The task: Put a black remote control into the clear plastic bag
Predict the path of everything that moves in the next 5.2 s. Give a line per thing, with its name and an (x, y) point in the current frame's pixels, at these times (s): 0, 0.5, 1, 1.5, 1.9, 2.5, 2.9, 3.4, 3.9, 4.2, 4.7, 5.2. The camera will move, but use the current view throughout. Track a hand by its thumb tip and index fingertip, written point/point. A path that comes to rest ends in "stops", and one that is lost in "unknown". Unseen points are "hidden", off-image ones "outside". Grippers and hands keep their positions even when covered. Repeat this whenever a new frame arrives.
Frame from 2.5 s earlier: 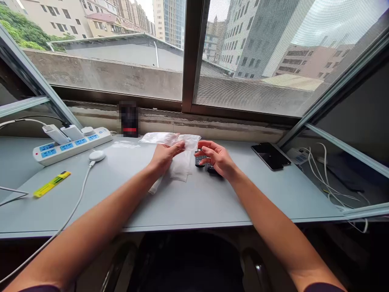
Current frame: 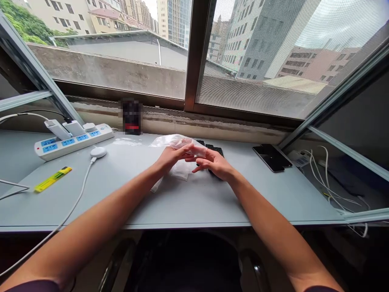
empty clear plastic bag: (176, 143) (178, 144) (178, 145) (178, 146) (178, 146) (179, 146) (179, 147) (180, 147) (183, 144) (175, 141) (178, 142) (183, 137)
right hand: (197, 162)/(188, 147) (197, 163)/(187, 146) (196, 163)/(185, 149) (196, 164)/(183, 151) (197, 165)/(182, 153) (196, 164)/(182, 152) (197, 162)/(187, 158) (198, 160)/(186, 151) (201, 154)/(193, 141) (208, 142)/(205, 142) (202, 149)/(203, 147) (210, 142)/(211, 141)

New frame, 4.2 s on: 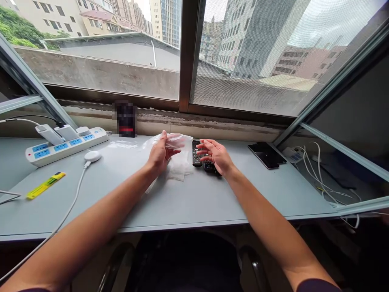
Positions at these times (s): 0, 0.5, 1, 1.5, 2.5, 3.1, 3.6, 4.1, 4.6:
empty clear plastic bag: (170, 142) (172, 143) (178, 138) (170, 142) stops
left hand: (168, 129)/(180, 136) (175, 132)/(183, 138) (175, 137)/(176, 137) (183, 140)/(186, 138) (185, 141)/(184, 142) (187, 144)/(187, 148) (186, 143)/(187, 148) (185, 141)/(186, 146) (187, 143)/(188, 149)
right hand: (203, 142)/(200, 142) (197, 149)/(198, 147) (205, 142)/(205, 141) (196, 149)/(195, 149) (195, 148)/(195, 151) (187, 162)/(186, 164) (190, 155)/(190, 159) stops

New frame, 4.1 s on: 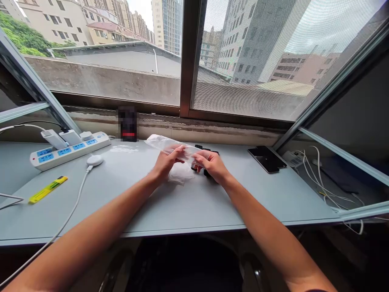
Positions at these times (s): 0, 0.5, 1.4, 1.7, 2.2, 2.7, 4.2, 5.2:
left hand: (185, 146)/(187, 150) (188, 148)/(188, 153) (189, 149)/(189, 154) (189, 149)/(190, 156) (190, 152)/(190, 161) (190, 152)/(191, 160) (182, 143)/(188, 147) (175, 140)/(180, 144)

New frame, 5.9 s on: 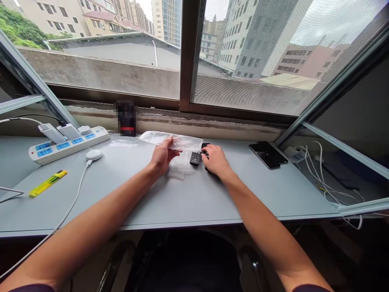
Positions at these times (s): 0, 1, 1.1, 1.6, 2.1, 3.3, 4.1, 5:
empty clear plastic bag: (172, 140) (174, 142) (175, 143) (182, 150) (177, 144) (173, 143) (169, 141) (140, 131)
left hand: (173, 135)/(177, 139) (178, 137)/(180, 144) (179, 138)/(180, 145) (192, 148)/(192, 158) (184, 141)/(184, 147) (180, 138)/(177, 145) (173, 136)/(170, 141) (142, 129)/(143, 133)
right hand: (203, 154)/(201, 151) (203, 154)/(203, 151) (203, 155)/(203, 151) (204, 156)/(202, 150) (203, 156)/(201, 151) (201, 152)/(201, 151) (201, 143)/(206, 142) (201, 152)/(200, 148)

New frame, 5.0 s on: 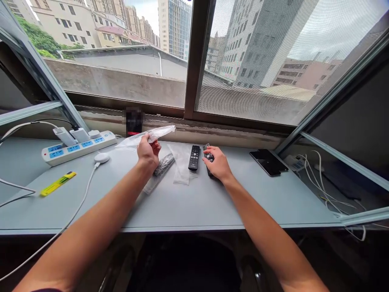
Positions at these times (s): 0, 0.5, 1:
empty clear plastic bag: (148, 136) (144, 124) (163, 147)
black remote in a plastic sleeve: (162, 168) (162, 167) (184, 158)
left hand: (150, 134)/(151, 138) (149, 119)/(143, 120) (168, 146)/(163, 135)
right hand: (204, 158)/(203, 153) (161, 183)/(153, 184) (202, 131)/(202, 133)

